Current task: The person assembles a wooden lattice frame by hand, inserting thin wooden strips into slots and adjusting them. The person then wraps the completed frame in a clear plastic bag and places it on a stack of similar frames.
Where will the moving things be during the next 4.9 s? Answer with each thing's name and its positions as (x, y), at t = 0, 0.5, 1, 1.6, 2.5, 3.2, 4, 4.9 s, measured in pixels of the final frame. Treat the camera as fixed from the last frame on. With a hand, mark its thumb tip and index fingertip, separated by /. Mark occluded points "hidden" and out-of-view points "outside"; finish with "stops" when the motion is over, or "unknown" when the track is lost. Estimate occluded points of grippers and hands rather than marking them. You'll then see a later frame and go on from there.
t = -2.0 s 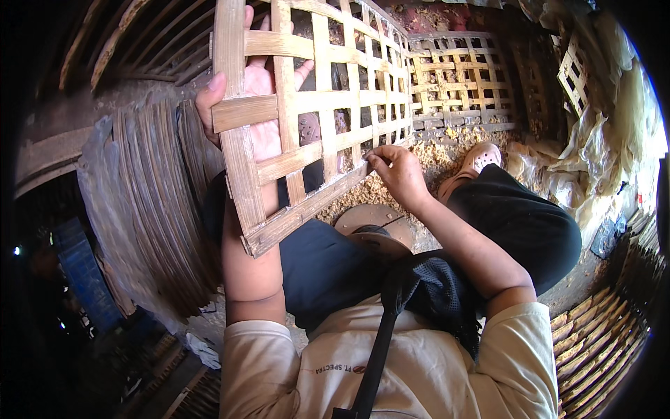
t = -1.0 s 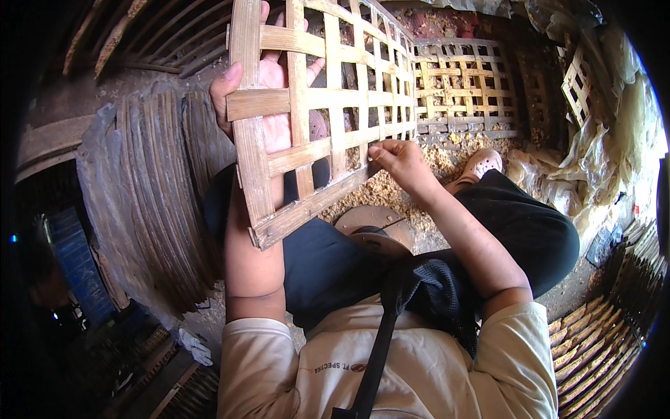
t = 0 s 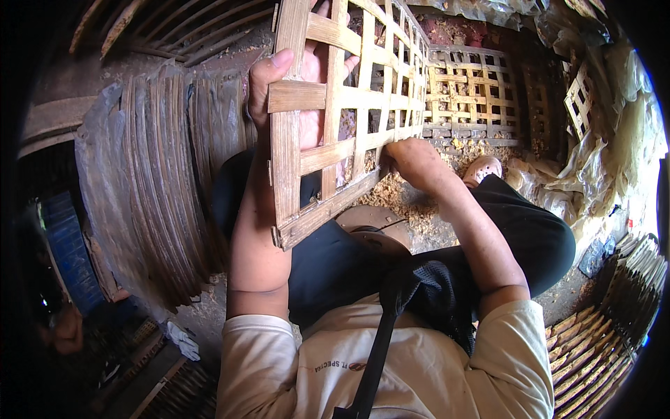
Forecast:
right hand: (395, 160)/(390, 162) (396, 152)/(397, 155) (388, 166)/(391, 166) (379, 153)/(378, 155) (377, 175)/(379, 179) (379, 162)/(373, 164) (371, 179)/(372, 179) (380, 173)/(385, 172)

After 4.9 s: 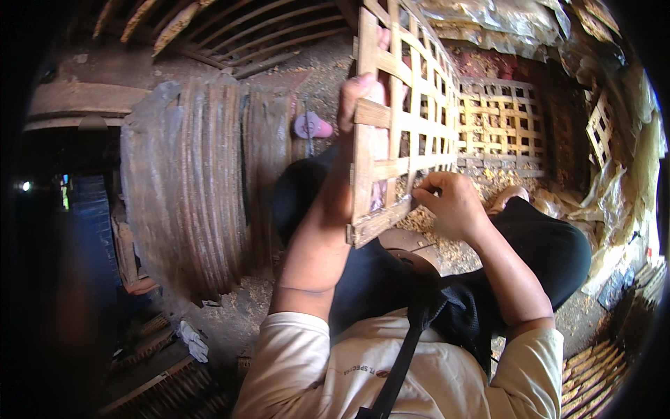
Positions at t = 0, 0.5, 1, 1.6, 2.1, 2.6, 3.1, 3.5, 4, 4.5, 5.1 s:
woven bamboo lattice frame: (419, 120) (414, 114) (413, 110) (419, 116) (425, 118) (400, 123) stops
left hand: (367, 80)/(379, 27) (402, 81)/(411, 44) (387, 69)/(402, 38) (354, 64)/(374, 22) (323, 65)/(341, 28) (315, 65)/(326, 33) (310, 62)/(330, 31) (310, 60)/(331, 30) (309, 63)/(332, 32) (305, 64)/(327, 33) (302, 66)/(327, 34)
right hand: (419, 194)/(422, 194) (418, 195)/(419, 196) (424, 200)/(418, 195) (418, 175)/(424, 178) (460, 180)/(465, 167) (444, 179)/(446, 176) (445, 176)/(443, 175) (442, 175)/(441, 176) (454, 176)/(451, 171) (444, 175)/(444, 178) (433, 176)/(433, 177)

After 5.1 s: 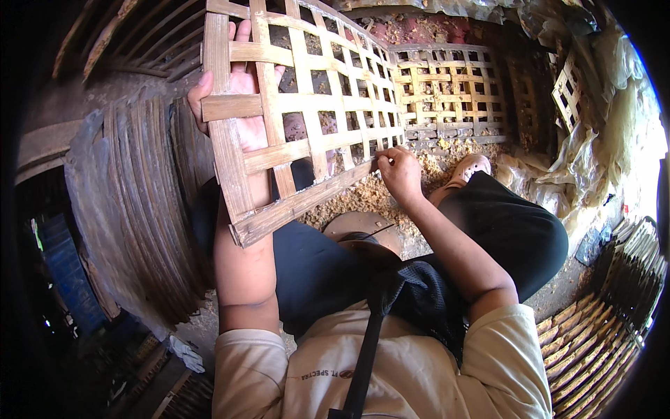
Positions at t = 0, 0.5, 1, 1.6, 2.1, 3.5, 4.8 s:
woven bamboo lattice frame: (333, 105) (332, 106) (328, 102) (376, 90) (428, 141) (348, 119) (313, 123)
left hand: (194, 74)/(232, 23) (203, 70)/(239, 21) (202, 75)/(233, 24) (226, 120)/(265, 24) (307, 187)/(333, 114) (323, 101)/(345, 54) (254, 83)/(277, 51)
right hand: (381, 156)/(381, 156) (351, 154)/(360, 153) (339, 165)/(347, 164) (374, 116)/(377, 114) (476, 54)/(477, 29) (406, 69)/(418, 54) (372, 60)/(367, 53)

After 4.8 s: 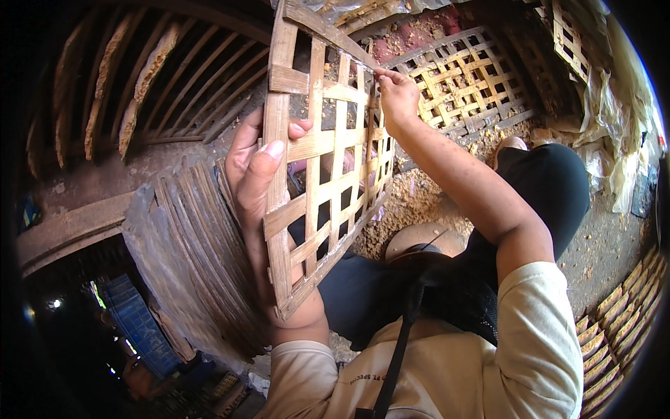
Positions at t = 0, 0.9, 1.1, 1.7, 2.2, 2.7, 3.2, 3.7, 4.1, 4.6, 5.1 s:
left hand: (275, 145)/(286, 110) (297, 146)/(303, 105) (296, 145)/(304, 110) (294, 144)/(305, 109) (295, 144)/(305, 104) (290, 138)/(302, 105) (300, 141)/(315, 111) (299, 138)/(312, 103) (286, 141)/(297, 104) (285, 142)/(297, 110) (281, 144)/(294, 111)
right hand: (381, 80)/(374, 76) (380, 84)/(374, 73) (378, 80)/(371, 70) (376, 87)/(367, 73) (375, 80)/(375, 67) (374, 83)/(365, 66) (376, 76)/(372, 69) (378, 72)/(370, 63) (371, 75)/(361, 66) (366, 83)/(357, 68) (355, 92)/(348, 80)

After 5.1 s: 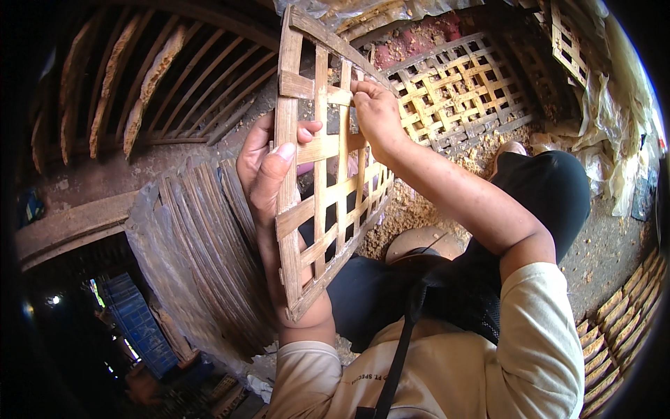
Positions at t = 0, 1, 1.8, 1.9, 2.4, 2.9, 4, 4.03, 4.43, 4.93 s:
woven bamboo lattice frame: (341, 162) (345, 156) (332, 156) stops
left hand: (284, 146)/(297, 116) (232, 170)/(243, 136) (224, 172)/(231, 130) (225, 173)/(231, 131) (230, 170)/(246, 139) (231, 161)/(249, 139) stops
right hand: (356, 98)/(349, 86) (384, 100)/(382, 97) (376, 99)/(373, 93) (378, 100)/(374, 93) (378, 100)/(374, 93) (372, 92)/(370, 89) (372, 101)/(368, 94) (371, 101)/(367, 94) (369, 97)/(361, 89) (369, 105)/(361, 96)

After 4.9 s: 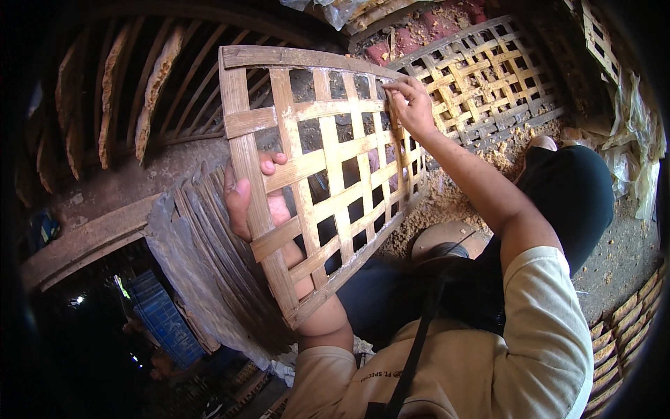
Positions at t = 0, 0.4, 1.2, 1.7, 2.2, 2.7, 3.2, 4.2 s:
woven bamboo lattice frame: (352, 157) (350, 157) (353, 155) (349, 164) (356, 171) (330, 181) (432, 98) (409, 103)
left hand: (235, 184)/(255, 161) (234, 183)/(255, 159) (231, 175)/(248, 142) (220, 171)/(246, 138) (227, 160)/(241, 131) (200, 170)/(214, 157) (329, 151)/(316, 116) (304, 124)/(262, 111)
right hand: (392, 97)/(383, 87) (384, 93)/(377, 82) (401, 111)/(391, 91) (393, 130)/(399, 106) (414, 169)/(418, 157) (456, 216)/(453, 181) (508, 25)/(496, 12) (493, 28)/outside

